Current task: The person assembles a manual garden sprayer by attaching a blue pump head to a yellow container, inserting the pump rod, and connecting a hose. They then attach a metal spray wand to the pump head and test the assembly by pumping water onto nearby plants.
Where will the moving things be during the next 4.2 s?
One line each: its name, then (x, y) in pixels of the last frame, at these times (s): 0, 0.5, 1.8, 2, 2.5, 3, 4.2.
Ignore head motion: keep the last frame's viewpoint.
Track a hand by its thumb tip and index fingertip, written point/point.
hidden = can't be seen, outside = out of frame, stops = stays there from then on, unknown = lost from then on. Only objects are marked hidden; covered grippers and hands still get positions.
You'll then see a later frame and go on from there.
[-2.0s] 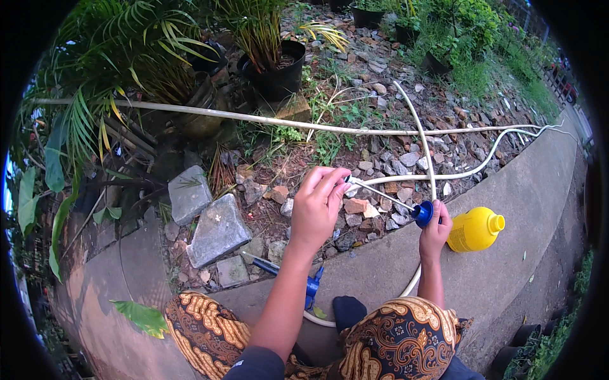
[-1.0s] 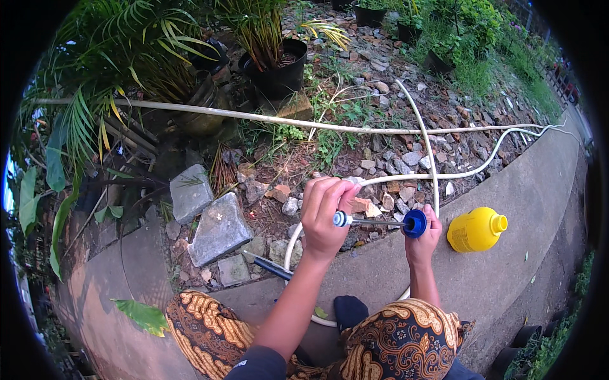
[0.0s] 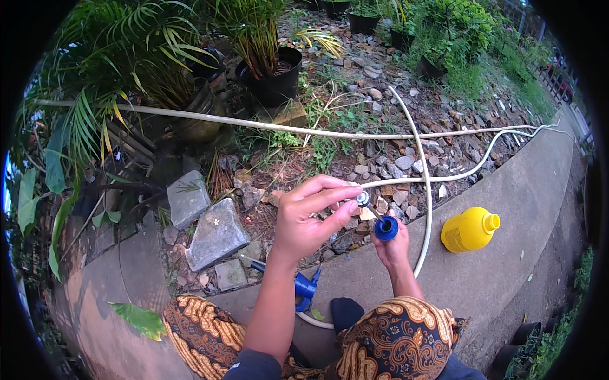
metal pump rod with blue cap and handle: (378, 218) (373, 218) (371, 203) (371, 204) (370, 208) stops
left hand: (352, 205)/(357, 190) (354, 210)/(359, 187) (319, 180)/(317, 166) (317, 184)/(314, 171) (312, 186)/(309, 175) (309, 185)/(307, 177) (324, 191)/(326, 173)
right hand: (394, 211)/(387, 222) (384, 215)/(379, 227) (415, 209)/(404, 229) (422, 209)/(414, 225) (421, 216)/(417, 229) (419, 217)/(417, 231) (425, 207)/(416, 226)

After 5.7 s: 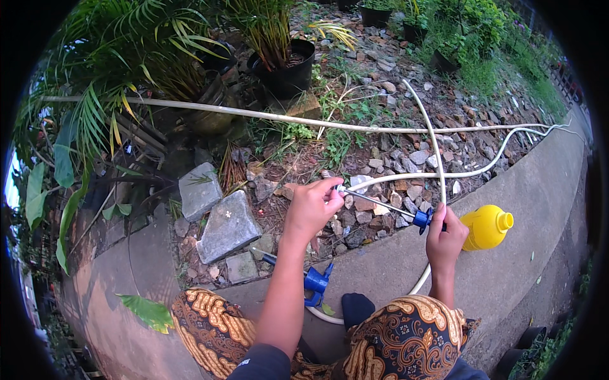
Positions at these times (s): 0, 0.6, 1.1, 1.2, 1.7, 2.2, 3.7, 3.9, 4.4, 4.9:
metal pump rod with blue cap and handle: (390, 206) (398, 212) (395, 216) (394, 216) (399, 226) (385, 216) (394, 200) (400, 218) (377, 239) (313, 156)
left hand: (336, 193)/(340, 182) (349, 204)/(355, 184) (350, 206)/(354, 189) (351, 205)/(355, 189) (369, 215)/(377, 199) (382, 225)/(393, 206) (393, 226)/(398, 205) (393, 227)/(394, 209) (391, 225)/(390, 206) (323, 164)/(314, 144)
right hand: (442, 206)/(438, 220) (434, 210)/(431, 229) (424, 218)/(424, 234) (423, 214)/(420, 229) (405, 210)/(396, 197) (391, 220)/(380, 209) (402, 228)/(405, 214) (399, 228)/(402, 214) (395, 224)/(392, 211) (330, 154)/(326, 151)

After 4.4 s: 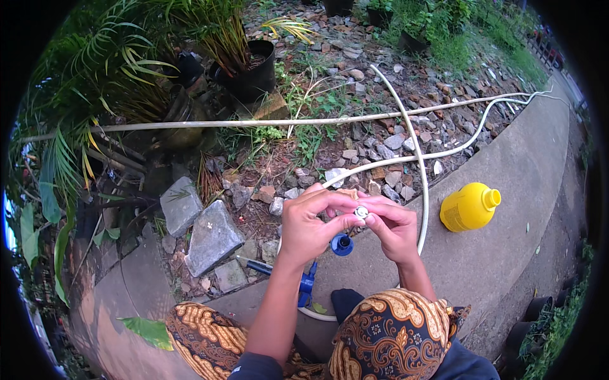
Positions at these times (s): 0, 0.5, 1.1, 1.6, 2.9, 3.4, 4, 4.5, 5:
metal pump rod with blue cap and handle: (347, 237) (256, 166) (22, 237) (20, 202) (74, 246) (187, 368) hidden (321, 313) (261, 259)
left hand: (360, 221)/(356, 201) (266, 173)/(256, 153) unknown
right hand: (366, 218)/(361, 206) (271, 162)/(270, 159) (43, 266)/(56, 273) unknown

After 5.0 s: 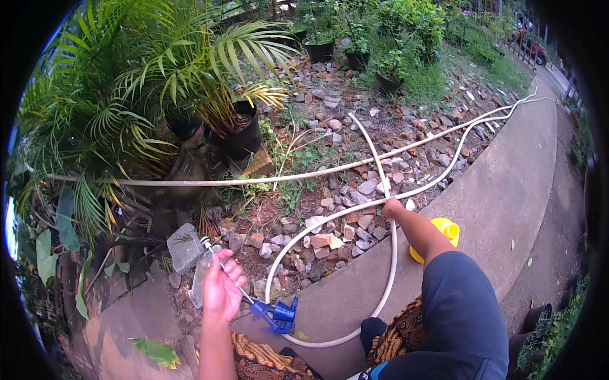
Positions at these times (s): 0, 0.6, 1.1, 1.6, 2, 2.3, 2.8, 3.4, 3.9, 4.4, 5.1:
metal pump rod with blue cap and handle: (243, 292) (260, 275) (271, 275) (279, 279) (300, 278) (304, 283) (306, 284) (328, 281) (331, 278) (332, 265) (334, 261)
white garden hose: (388, 198) (436, 175) (447, 265) (399, 254) (344, 236) (324, 262) (318, 266) (416, 252) stops
yellow sprayer bottle: (441, 234) (441, 234) (441, 234) (441, 234) (441, 234) (441, 234) (441, 234) (441, 234) (456, 228) (413, 221) (434, 219)
left hand: (212, 256)/(228, 255) (252, 245)/(250, 235) (271, 258)/(263, 231) (269, 241)/(273, 236) (277, 242)/(289, 244) (299, 246)/(304, 241) (294, 240)/(302, 243) (329, 244)/(336, 246) (337, 241)/(339, 237) (339, 226)/(341, 226) (343, 227)/(346, 228)
right hand: (384, 207)/(391, 203) (412, 151)/(415, 150) (461, 273)/(459, 266) (389, 267)/(388, 265) (346, 234)/(350, 225) (336, 257)/(353, 253) (327, 258)/(334, 250) (432, 200)/(442, 190) (482, 216)/(473, 223) (409, 190)/(412, 177) (441, 204)/(437, 192)

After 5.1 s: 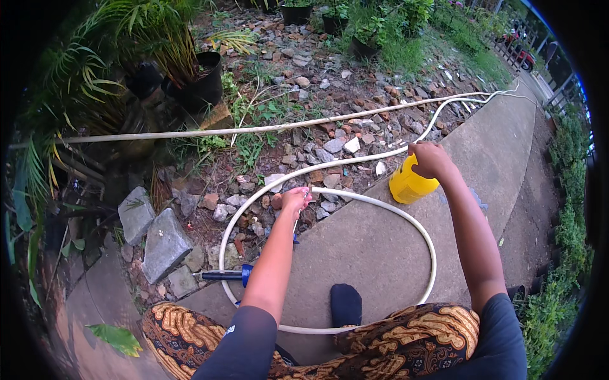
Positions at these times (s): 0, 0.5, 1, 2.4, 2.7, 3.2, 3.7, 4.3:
metal pump rod with blue cap and handle: (296, 226) (295, 233) (292, 239) (293, 244) (301, 237) (303, 239) (298, 240) (300, 243)
white garden hose: (390, 207) (317, 195) (305, 204) (301, 210) (306, 207) (307, 210) stops
left hand: (306, 189)/(309, 189) (299, 195)/(304, 197) (294, 204)/(299, 204) (295, 203)/(300, 205) (298, 200)/(302, 202) (300, 200)/(306, 203) stops
right hand: (418, 167)/(413, 154) (321, 206)/(321, 190) (304, 203)/(321, 201) (302, 206)/(317, 209) (309, 201)/(324, 208) (313, 207)/(320, 207) (311, 205)/(323, 207) (315, 210)/(322, 210)

